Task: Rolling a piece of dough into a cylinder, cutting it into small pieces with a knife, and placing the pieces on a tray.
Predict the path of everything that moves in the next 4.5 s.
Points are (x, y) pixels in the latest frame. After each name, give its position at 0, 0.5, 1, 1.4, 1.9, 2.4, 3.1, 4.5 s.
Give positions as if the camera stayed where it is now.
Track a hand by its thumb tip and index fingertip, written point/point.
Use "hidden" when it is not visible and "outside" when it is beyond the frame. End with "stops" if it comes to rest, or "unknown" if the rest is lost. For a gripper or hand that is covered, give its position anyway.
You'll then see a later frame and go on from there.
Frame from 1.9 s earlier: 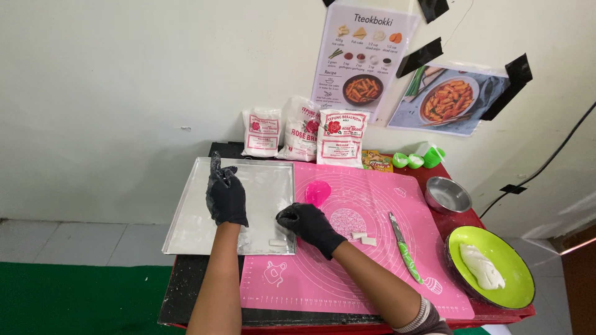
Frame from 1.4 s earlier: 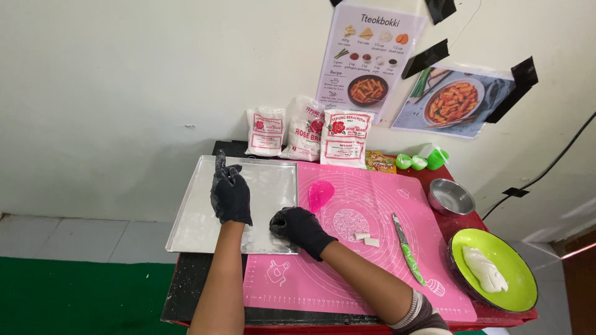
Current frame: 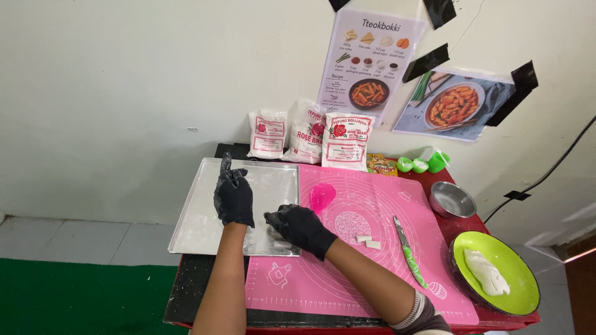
small white dough piece: (373, 245) (373, 245) (373, 245) (373, 245) (373, 245) (373, 245) (373, 245) (364, 220)
left hand: (242, 167)/(239, 166) (235, 173)/(235, 161) (236, 173)/(235, 158) (239, 171)/(235, 160) (284, 199)/(279, 204) (296, 212)/(292, 220) (290, 194)/(292, 182) (297, 187)/(289, 185)
right hand: (272, 221)/(282, 229) (284, 235)/(286, 232) (276, 238)/(273, 236) (278, 233)/(273, 230) (288, 231)/(290, 229) (314, 213)/(308, 205) (406, 257)/(404, 243) (362, 221)/(361, 214)

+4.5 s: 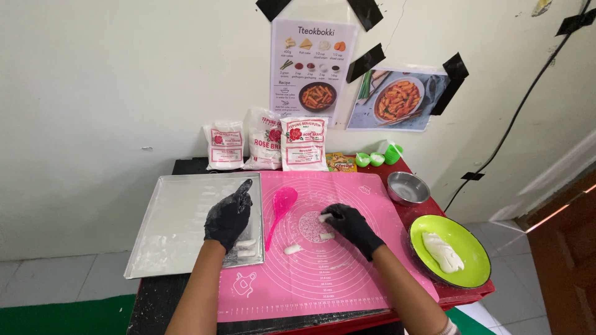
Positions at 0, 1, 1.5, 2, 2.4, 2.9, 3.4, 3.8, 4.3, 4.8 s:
small white dough piece: (325, 218) (323, 210) (324, 212) (324, 206) (326, 208) (335, 210) (333, 210) (329, 209) (329, 205) (316, 216)
right hand: (324, 219)/(322, 213) (322, 213)/(320, 208) (323, 213)/(321, 208) (327, 211)/(322, 205) (336, 212)/(322, 208) (338, 213)/(331, 206) (332, 210)/(331, 198) (325, 212)/(324, 206) (326, 206)/(323, 201) (316, 236)/(313, 215)

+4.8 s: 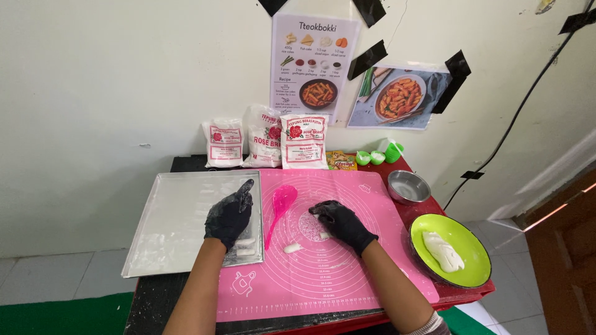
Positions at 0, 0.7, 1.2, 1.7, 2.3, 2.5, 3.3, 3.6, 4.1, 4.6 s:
left hand: (254, 193)/(248, 199) (255, 194)/(248, 200) (253, 196)/(247, 199) (254, 194)/(248, 198) (254, 193)/(247, 202) (254, 193)/(247, 200) (256, 197)/(252, 194) (258, 197)/(252, 191) (259, 196)/(255, 194) (262, 199)/(259, 192)
right hand: (316, 235)/(314, 214) (321, 236)/(317, 216) (324, 226)/(314, 209) (326, 226)/(314, 207) (341, 216)/(321, 205) (336, 215)/(326, 204) (344, 216)/(342, 201) (323, 227)/(313, 214) (303, 215)/(296, 201) (346, 231)/(335, 212)

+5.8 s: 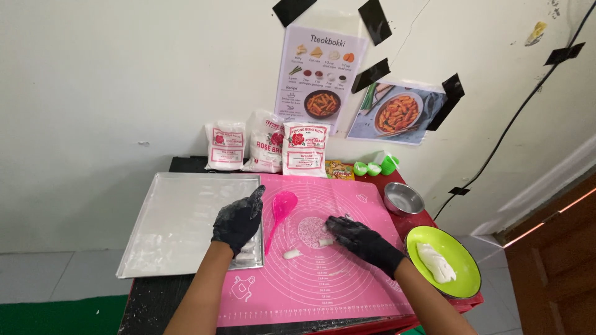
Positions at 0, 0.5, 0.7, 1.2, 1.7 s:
right hand: (337, 240)/(326, 228) (325, 243)/(316, 225) (316, 234)/(309, 207) (331, 228)/(323, 217) (307, 224)/(296, 211)

